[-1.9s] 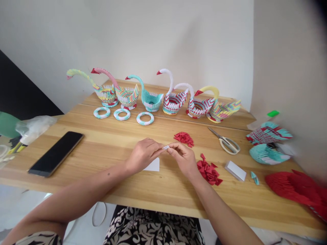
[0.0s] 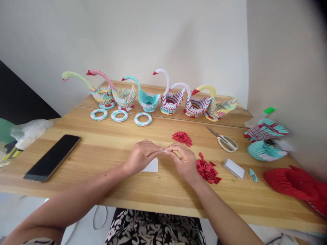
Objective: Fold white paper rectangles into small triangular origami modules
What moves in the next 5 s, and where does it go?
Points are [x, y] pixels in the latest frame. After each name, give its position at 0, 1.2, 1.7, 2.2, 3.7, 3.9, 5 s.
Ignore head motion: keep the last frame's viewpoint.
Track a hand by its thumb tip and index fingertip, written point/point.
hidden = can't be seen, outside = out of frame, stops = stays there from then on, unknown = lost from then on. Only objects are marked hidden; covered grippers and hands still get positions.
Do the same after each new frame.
small folded white paper module: [165, 150] [163, 147] [158, 142] [154, 134] [162, 144] [163, 145] [162, 143]
cream-handled scissors: [222, 140] [222, 140] [222, 140] [220, 138] [185, 172] stops
left hand: [163, 152]/[164, 153] [162, 146]/[164, 153] [157, 141]/[159, 142] [154, 131]/[156, 132] [160, 141]/[163, 143] [164, 143]/[165, 144] [161, 141]/[163, 143]
right hand: [167, 151]/[165, 153] [169, 152]/[163, 151] [175, 147]/[169, 142] [228, 145]/[224, 139] [188, 178]/[181, 163] [189, 177]/[182, 163] [189, 177]/[181, 166]

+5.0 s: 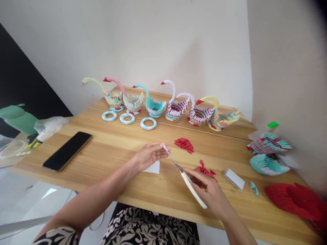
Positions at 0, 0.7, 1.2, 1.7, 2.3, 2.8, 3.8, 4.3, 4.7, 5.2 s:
cream-handled scissors: [185, 176] [185, 176] [182, 175] [184, 176] [182, 174] [184, 176] [215, 147] [226, 150] stops
left hand: [165, 144]/[166, 146] [164, 144]/[166, 146] [166, 146]/[167, 147] [164, 144]/[165, 145] [166, 146]/[168, 147] [163, 144]/[164, 145] [162, 140]/[161, 140] [165, 143]/[163, 145] [166, 145]/[165, 146] [169, 148]/[169, 149]
right hand: [188, 180]/[181, 169] [189, 179]/[182, 168] [182, 175]/[176, 167] [187, 179]/[181, 168] [184, 176]/[178, 164] [186, 178]/[179, 168] [216, 152]/[214, 144] [194, 150]/[190, 145] [169, 150]/[167, 148] [173, 151]/[170, 150]

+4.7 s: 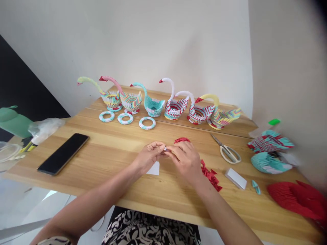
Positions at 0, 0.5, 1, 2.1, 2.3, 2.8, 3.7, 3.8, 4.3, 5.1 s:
small folded white paper module: [166, 148] [169, 150] [170, 151] [173, 152] [172, 152] [172, 152] [169, 154] [168, 155] [169, 153] [169, 151]
left hand: [166, 146]/[165, 147] [168, 149]/[168, 150] [167, 150]/[170, 151] [170, 154]/[171, 156] [170, 154]/[170, 157] [171, 152]/[171, 157] [170, 151]/[169, 155] stops
right hand: [168, 151]/[167, 149] [174, 152]/[170, 150] [173, 153]/[170, 153] [176, 152]/[175, 154] [175, 152]/[175, 155] [175, 153]/[174, 156] [172, 154]/[172, 158] stops

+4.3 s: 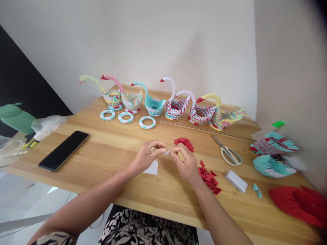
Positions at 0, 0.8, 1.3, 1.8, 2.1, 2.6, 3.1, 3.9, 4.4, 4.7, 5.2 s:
left hand: [166, 150]/[165, 151] [167, 152]/[166, 152] [167, 152]/[168, 153] [168, 152]/[167, 151] [168, 148]/[166, 153] [168, 150]/[166, 152] [168, 150]/[166, 150] [166, 152]/[167, 150] [170, 157]/[169, 154] [169, 153]/[170, 151] [167, 153]/[167, 154]
right hand: [172, 152]/[171, 156] [170, 152]/[169, 155] [170, 152]/[169, 153] [170, 152]/[168, 151] [170, 152]/[170, 151] [170, 152]/[168, 149] [170, 152]/[167, 148] [169, 154]/[167, 149] [170, 154]/[168, 155] [174, 151]/[174, 153] [171, 151]/[171, 154]

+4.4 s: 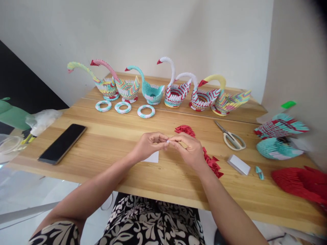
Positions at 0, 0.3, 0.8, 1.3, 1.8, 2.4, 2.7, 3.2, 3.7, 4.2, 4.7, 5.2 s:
white paper rectangle: [152, 157] [152, 157] [152, 157] [152, 157] [152, 157] [152, 157] [146, 161] [145, 160] [159, 145] [158, 136] [159, 138] [168, 140]
left hand: [171, 145]/[170, 142] [169, 141]/[170, 139] [168, 141]/[168, 142] [167, 142]/[164, 145] [167, 143]/[163, 148] [139, 127]/[142, 128] [146, 132]/[149, 134] [150, 134]/[151, 134] [151, 123]/[157, 126] [159, 133]/[154, 138] [163, 146]/[162, 143] [162, 144]/[162, 143]
right hand: [171, 142]/[169, 143] [175, 138]/[175, 140] [172, 139]/[172, 142] [171, 143]/[168, 143] [171, 140]/[169, 144] [151, 167]/[149, 158] [152, 165]/[150, 156] [154, 160]/[150, 156] [165, 143]/[165, 142] [176, 137]/[172, 133] [169, 142]/[170, 144] [169, 143]/[171, 145]

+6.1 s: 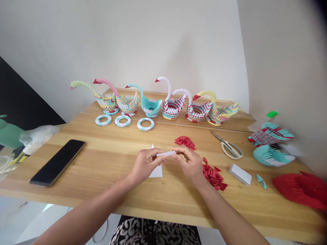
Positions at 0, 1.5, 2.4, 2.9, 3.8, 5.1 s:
white paper rectangle: [166, 154] [163, 155] [165, 153] [166, 144] [169, 153] [169, 157]
left hand: [165, 156]/[167, 158] [162, 156]/[164, 158] [160, 148]/[156, 157] [168, 145]/[164, 152] [166, 155]/[164, 162] [167, 158]/[166, 162]
right hand: [173, 154]/[171, 151] [167, 156]/[167, 155] [166, 158]/[165, 156] [176, 149]/[175, 142] [172, 154]/[171, 156] [171, 155]/[169, 158]

